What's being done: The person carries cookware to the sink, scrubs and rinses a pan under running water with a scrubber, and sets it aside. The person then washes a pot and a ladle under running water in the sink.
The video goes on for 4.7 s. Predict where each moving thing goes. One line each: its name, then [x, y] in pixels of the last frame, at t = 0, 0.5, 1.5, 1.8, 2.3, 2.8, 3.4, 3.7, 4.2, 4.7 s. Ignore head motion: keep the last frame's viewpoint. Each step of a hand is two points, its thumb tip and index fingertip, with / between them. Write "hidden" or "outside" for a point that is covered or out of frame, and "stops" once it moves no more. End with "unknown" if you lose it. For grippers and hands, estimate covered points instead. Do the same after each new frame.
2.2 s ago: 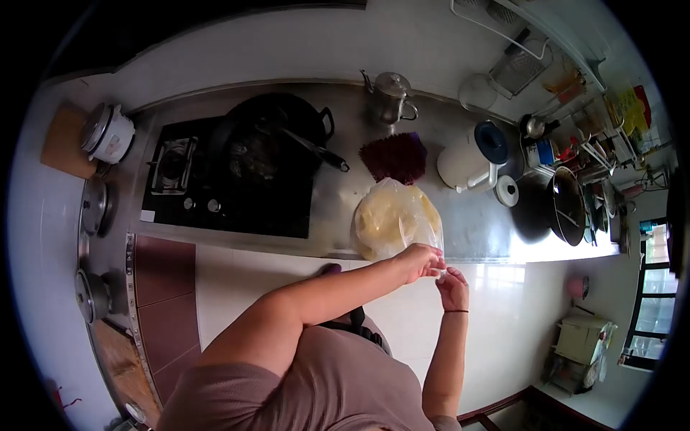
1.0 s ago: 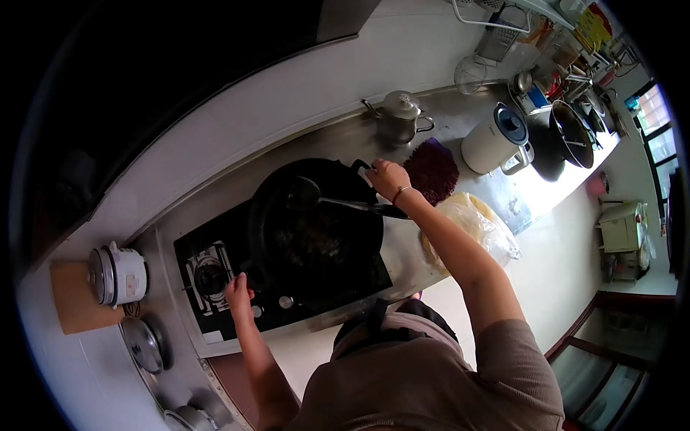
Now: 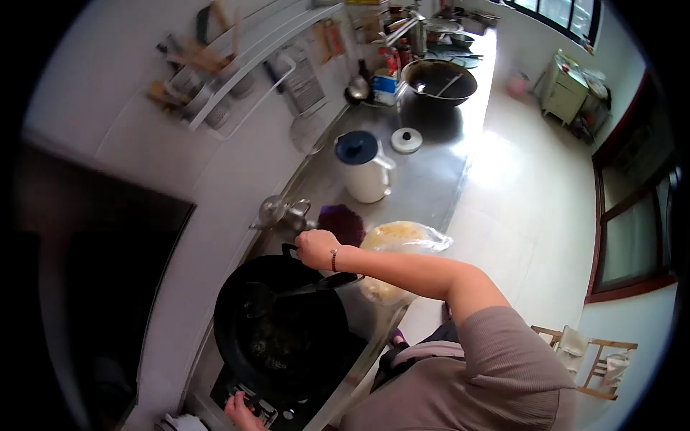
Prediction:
black two-handled pan with spatula: [280, 326] [463, 201] [552, 90] [543, 72] [513, 36] [488, 20] [472, 24] [469, 26] [466, 39] [473, 21]
left hand: [237, 392]/[243, 395] [368, 265]/[373, 271] [523, 74]/[523, 78] [518, 63]/[519, 66] [496, 33]/[497, 35] [477, 21]/[479, 23] [469, 23]/[468, 25] [468, 24]/[468, 26] [468, 24]/[470, 26] [486, 21]/[487, 22]
right hand: [301, 250]/[306, 251] [504, 145]/[501, 149] [576, 101]/[577, 104] [563, 80]/[565, 83] [528, 40]/[529, 42] [495, 20]/[496, 20] [471, 24]/[472, 25] [466, 28]/[470, 29] [468, 29]/[470, 29] [473, 18]/[471, 17]

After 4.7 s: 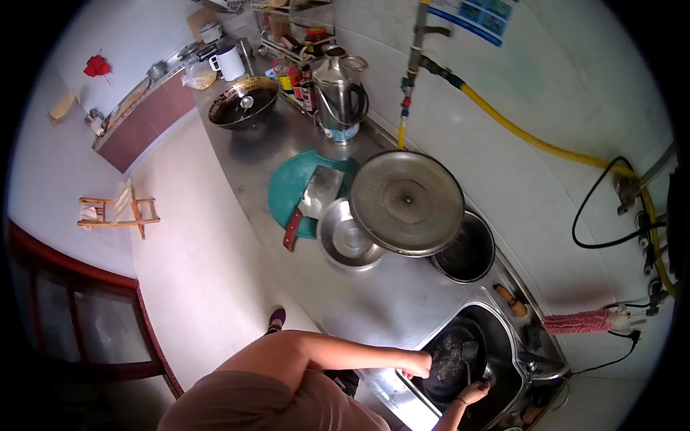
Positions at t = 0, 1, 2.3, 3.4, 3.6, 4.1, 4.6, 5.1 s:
stained wok with ladle: [244, 103] [244, 103] [220, 120] [339, 361] [371, 371] [403, 362] [413, 359] [414, 353]
left hand: [423, 374]/[416, 376] [150, 221]/[156, 222] [185, 133]/[189, 136] [327, 260]/[331, 267] [399, 271]/[404, 275] [441, 266]/[442, 269] [426, 248]/[428, 250] [424, 235]/[428, 235]
right hand: [481, 383]/[487, 381] [237, 147]/[254, 151] [210, 159]/[215, 155] [290, 420]/[301, 416] outside/[327, 429] outside/[378, 421] [384, 428]/[394, 414] [385, 423]/[400, 409]

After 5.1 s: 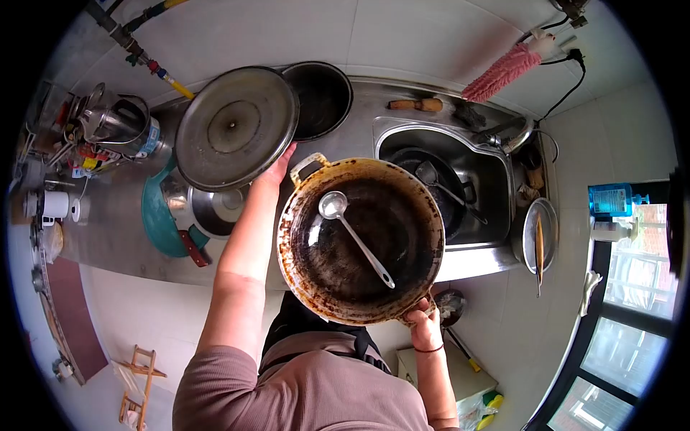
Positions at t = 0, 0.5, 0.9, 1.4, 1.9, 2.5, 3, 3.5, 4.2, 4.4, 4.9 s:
stained wok with ladle: [361, 241] [331, 237] [324, 236] [336, 235] [335, 244] [286, 251] [286, 251] hidden hidden hidden hidden
large round metal lid: [236, 127] [231, 129] [226, 137] [226, 137] [226, 137] [226, 137] [226, 137] hidden hidden hidden hidden
left hand: [272, 135]/[278, 130] [259, 141]/[267, 137] [240, 199]/[236, 186] [203, 191]/[204, 186] [200, 208]/[206, 206] [181, 336]/[183, 326] [165, 413]/[165, 407] [142, 415]/[143, 411] [96, 387]/[97, 385] [75, 372]/[75, 370] [90, 377]/[91, 376]
right hand: [412, 315]/[411, 292] [394, 309]/[390, 284] [389, 308]/[384, 283] [390, 303]/[388, 280] [387, 307]/[384, 286] [295, 354]/[292, 336] [153, 370]/[156, 361] [106, 348]/[110, 346] [73, 333]/[76, 331] [71, 320]/[74, 318] [58, 331]/[60, 328]

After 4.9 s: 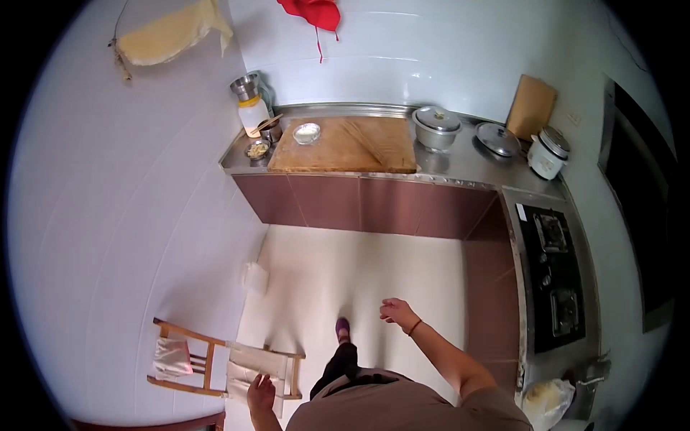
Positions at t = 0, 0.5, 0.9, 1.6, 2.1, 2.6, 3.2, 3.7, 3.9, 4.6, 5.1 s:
long flat wooden stick: [365, 143] [365, 143] [359, 137] [358, 111] [365, 113] stops
small bowl of flour: [307, 133] [307, 133] [307, 133] [307, 133] [307, 132] [324, 136] [398, 209] [386, 200] [382, 200] [405, 212] [439, 214]
brown cabinet door: [455, 211] [455, 211] [455, 211] [455, 211] [455, 211] [455, 211] [455, 211] [455, 211] [457, 211] [453, 216] [469, 236]
left hand: [256, 377]/[260, 374] [273, 192]/[277, 193] [288, 164]/[292, 166] [299, 136]/[301, 139] [302, 136]/[302, 138] [314, 137]/[316, 136] [383, 200]/[388, 203] [376, 195]/[378, 197] [373, 196]/[374, 198] [398, 208]/[397, 211] [434, 216]/[435, 217]
right hand: [381, 309]/[382, 304] [371, 211]/[378, 206] [371, 146]/[377, 137] [370, 103]/[369, 99] [365, 156]/[369, 152] [361, 177]/[365, 173] [428, 223]/[423, 228] [454, 203]/[444, 208] [456, 196]/[447, 199] [455, 208]/[448, 205] [491, 235]/[484, 233]

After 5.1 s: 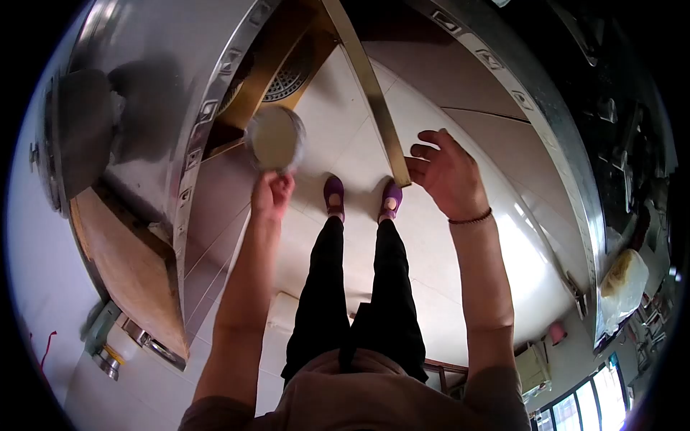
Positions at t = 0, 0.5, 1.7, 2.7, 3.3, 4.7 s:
lidded aluminium pot: [78, 135] [78, 135] [79, 130] [35, 171] [150, 74] [464, 249]
brown cabinet door: [364, 92] [369, 77] [296, 75] [296, 75] [296, 75] hidden
brown cabinet door: [512, 155] [512, 155] [512, 155] [517, 162] [479, 202] [497, 224]
crumpled clear plastic bag: [116, 124] [116, 124] [116, 124] hidden [364, 177] [463, 272]
left hand: [276, 170]/[279, 161] [218, 76]/[224, 73] [69, 213]/[75, 199] [36, 312]/[38, 279] [57, 293]/[43, 229] [488, 263]/[486, 258]
right hand: [445, 133]/[419, 137] [459, 131]/[430, 131] [481, 181]/[471, 180] [579, 222]/[584, 214] [494, 253]/[497, 243] [458, 294]/[461, 291]

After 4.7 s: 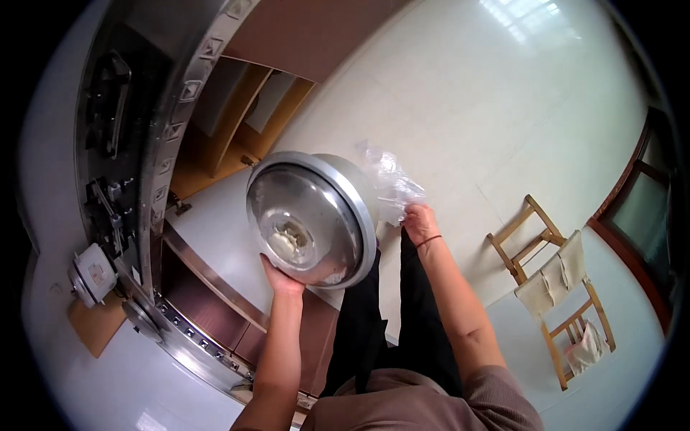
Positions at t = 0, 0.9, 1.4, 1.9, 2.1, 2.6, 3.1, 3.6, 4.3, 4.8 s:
lidded aluminium pot: [313, 220] [209, 139] hidden hidden hidden hidden hidden hidden hidden hidden
brown cabinet door: [221, 248] [221, 248] [221, 248] [221, 248] [221, 248] [237, 228] [220, 165] [162, 17] hidden hidden
crumpled clear plastic bag: [392, 183] [373, 195] [332, 193] [313, 198] [324, 209] [432, 222] [552, 184] outside hidden hidden
left hand: [265, 247]/[279, 230] [183, 176]/[188, 161] [163, 160]/[167, 144] [192, 278]/[179, 272] [223, 305]/[226, 302] [254, 240]/[260, 228] [216, 159]/[224, 145] unknown
right hand: [407, 210]/[408, 201] [383, 219]/[380, 201] [345, 212]/[341, 193] [318, 234]/[310, 209] [333, 255]/[321, 229] [462, 309]/[459, 278] [594, 264]/[594, 238] unknown

